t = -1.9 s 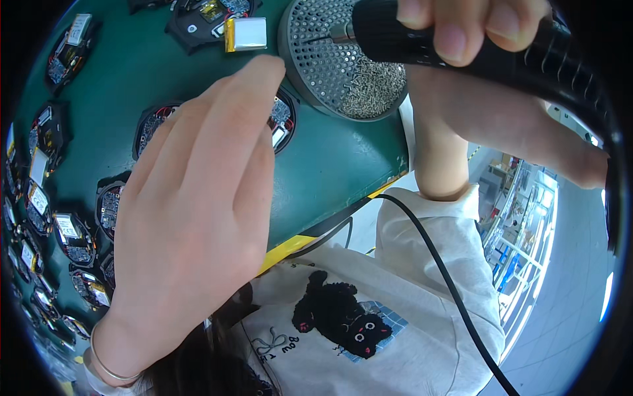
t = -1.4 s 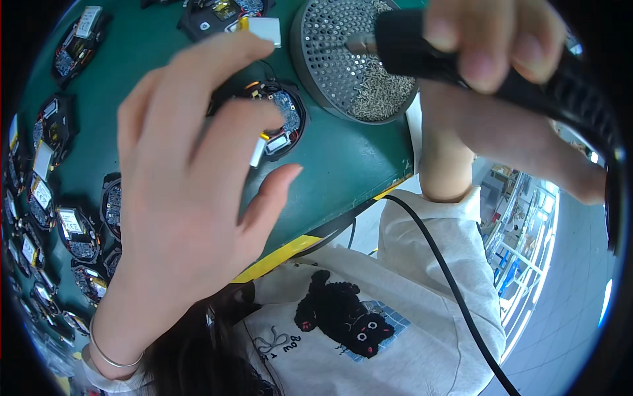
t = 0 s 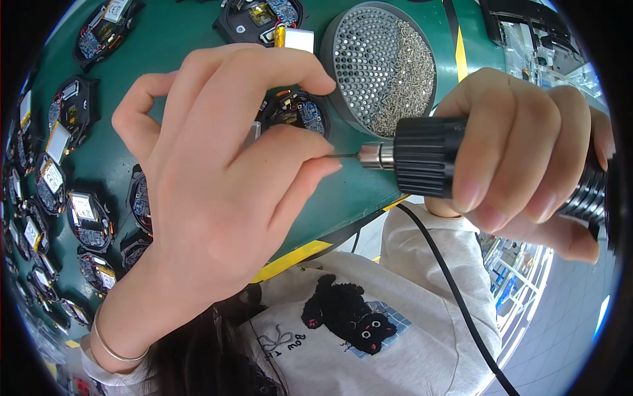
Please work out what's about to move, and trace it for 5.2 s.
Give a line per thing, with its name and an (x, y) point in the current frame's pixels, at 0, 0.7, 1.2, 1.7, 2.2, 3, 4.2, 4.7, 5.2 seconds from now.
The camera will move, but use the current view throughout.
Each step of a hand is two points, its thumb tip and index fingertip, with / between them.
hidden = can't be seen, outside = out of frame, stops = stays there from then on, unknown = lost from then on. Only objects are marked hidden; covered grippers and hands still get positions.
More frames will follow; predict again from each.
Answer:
black electric screwdriver: (494, 166) (476, 158) (486, 113) (501, 138) (489, 145) (479, 133) (539, 84) (494, 68) (483, 77)
open black watch case with battery: (293, 121) (290, 124) (298, 126) (294, 116) (298, 125) (300, 124) (271, 26) (279, 27) (279, 27)
open black watch case with battery: (198, 123) (198, 123) (198, 123) (198, 123) (198, 123) (198, 123) hidden (264, 133) (281, 130)
open black watch case with battery: (260, 17) (260, 17) (260, 17) (260, 17) (260, 17) (260, 17) outside outside hidden
left hand: (297, 171)/(297, 146) (282, 163)/(287, 126) (302, 163)/(317, 121) (295, 166)/(309, 149) (297, 168)/(297, 132) (285, 176)/(299, 133) (234, 120)/(267, 18) (244, 190)/(270, 98) (276, 179)/(264, 100)

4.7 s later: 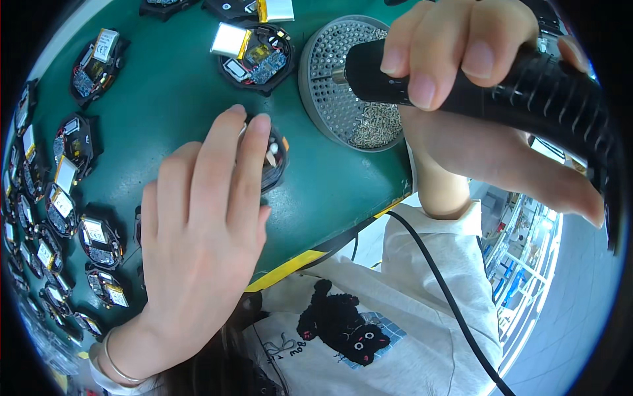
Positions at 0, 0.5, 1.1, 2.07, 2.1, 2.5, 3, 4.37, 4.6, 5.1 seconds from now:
black electric screwdriver: (465, 81) (456, 90) (492, 144) (453, 162) (453, 162) (446, 162) (455, 168) (448, 146) (442, 146) (425, 160)
open black watch case with battery: (253, 158) (269, 155) (291, 137) (298, 141) (298, 141) (298, 141) (291, 151) (295, 143) (299, 143) (287, 141)
left hand: (240, 211)/(255, 128) (268, 199)/(248, 132) (261, 175)/(295, 132) (269, 187)/(303, 138) (270, 185)/(304, 137) (274, 187)/(307, 135) (267, 191)/(301, 150) (274, 180)/(293, 146) (276, 179)/(297, 145) (278, 179)/(291, 143)
right hand: (563, 249)/(529, 107) (566, 252)/(528, 110) (578, 294)/(562, 188) (526, 300)/(487, 213) (525, 299)/(486, 212) (521, 298)/(480, 211) (526, 307)/(479, 228) (545, 292)/(494, 184) (532, 285)/(478, 182) (491, 302)/(443, 212)

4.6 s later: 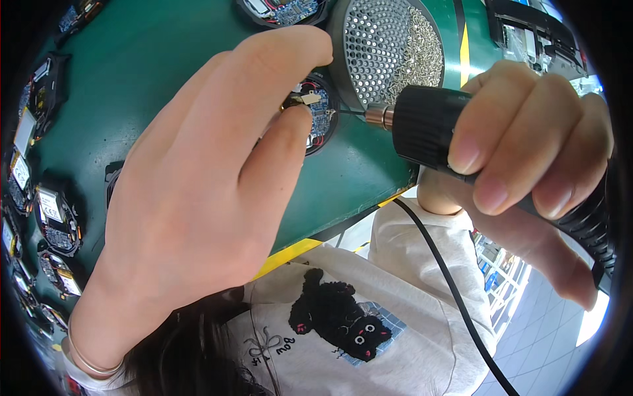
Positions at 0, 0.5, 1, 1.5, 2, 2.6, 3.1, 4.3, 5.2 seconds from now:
black electric screwdriver: (493, 150) (481, 166) (524, 155) (513, 173) (504, 180) (496, 192) (504, 159) (517, 166) (521, 154)
open black watch case with battery: (301, 113) (285, 107) (287, 108) (287, 108) (287, 108) (287, 108) (287, 126) (290, 125) (252, 65)
left hand: (262, 158)/(298, 115) (264, 159)/(290, 110) (291, 168)/(309, 145) (290, 169)/(305, 150) (283, 169)/(299, 155) (288, 181)/(299, 155) (272, 171)/(304, 122) (287, 168)/(299, 123) (274, 166)/(267, 149)
right hand: (551, 322)/(547, 212) (519, 343)/(509, 246) unknown

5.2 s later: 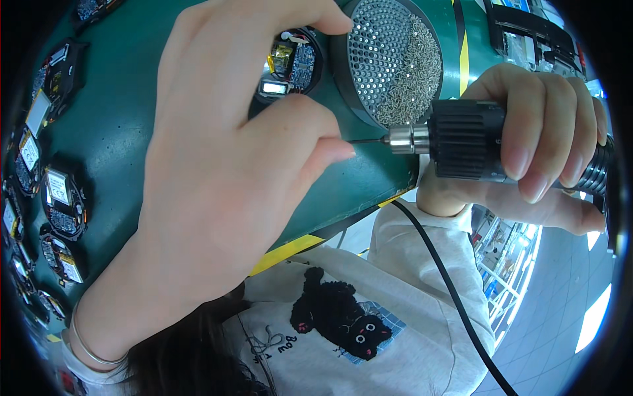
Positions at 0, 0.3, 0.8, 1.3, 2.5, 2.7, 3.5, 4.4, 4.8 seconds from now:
black electric screwdriver: (504, 144) (492, 152) (511, 148) (486, 170) (505, 170) (507, 175) (519, 109) (513, 176) (507, 193)
open black watch case with battery: (285, 64) (298, 63) stops
open black watch case with battery: (146, 172) (146, 172) (256, 185) (312, 145) (361, 131) (363, 128) (362, 129) (369, 123) (357, 126)
left hand: (295, 148)/(293, 130) (307, 165)/(314, 130) (253, 224)/(273, 181) (288, 184)/(317, 136) (325, 184)/(356, 121) (324, 183)/(359, 120) (345, 174)/(372, 131) (347, 174)/(373, 125) (330, 170)/(356, 130)

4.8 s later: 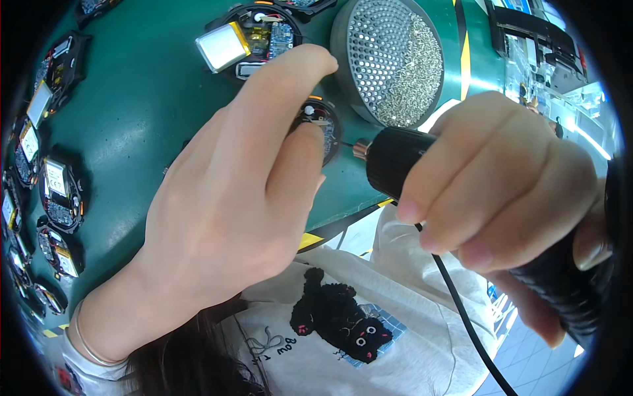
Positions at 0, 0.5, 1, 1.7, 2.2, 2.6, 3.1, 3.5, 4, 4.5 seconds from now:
black electric screwdriver: (475, 203) (485, 152) (488, 157) (487, 170) (487, 156) (485, 171) (490, 160) (515, 132) (477, 149) (455, 163)
open black watch case with battery: (310, 133) (284, 128) (284, 128) (284, 128) (314, 128) (314, 131) (310, 125) (274, 16) (182, 41) (182, 41)
left hand: (286, 179)/(303, 137) (291, 166)/(301, 143) (291, 169)/(303, 156) (312, 164)/(327, 148) (321, 161)/(335, 115) (309, 157)/(328, 120) (316, 165)/(332, 127) (325, 136)/(354, 101) (245, 162)/(249, 152) (189, 231)/(129, 165)
right hand: (512, 362)/(537, 270) (590, 251)/(592, 153) (599, 233)/(585, 150) (592, 254)/(595, 168) (572, 296)/(593, 194) (550, 330)/(578, 220) unknown

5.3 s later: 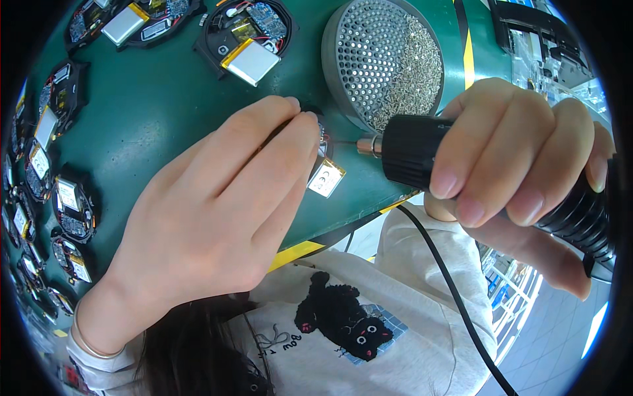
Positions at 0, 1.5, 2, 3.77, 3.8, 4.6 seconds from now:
black electric screwdriver: (480, 170) (528, 153) (537, 100) (540, 102) (540, 103) (551, 141)
open black watch case with battery: (297, 147) (378, 121) (383, 126) (389, 121) (391, 120) (408, 115)
left hand: (264, 198)/(296, 140) (351, 165)/(382, 120) (367, 177)/(389, 136) (371, 159)/(404, 104) (374, 158)/(406, 102) (390, 149)/(426, 95)
right hand: (563, 311)/(588, 204) (580, 283)/(609, 186) unknown

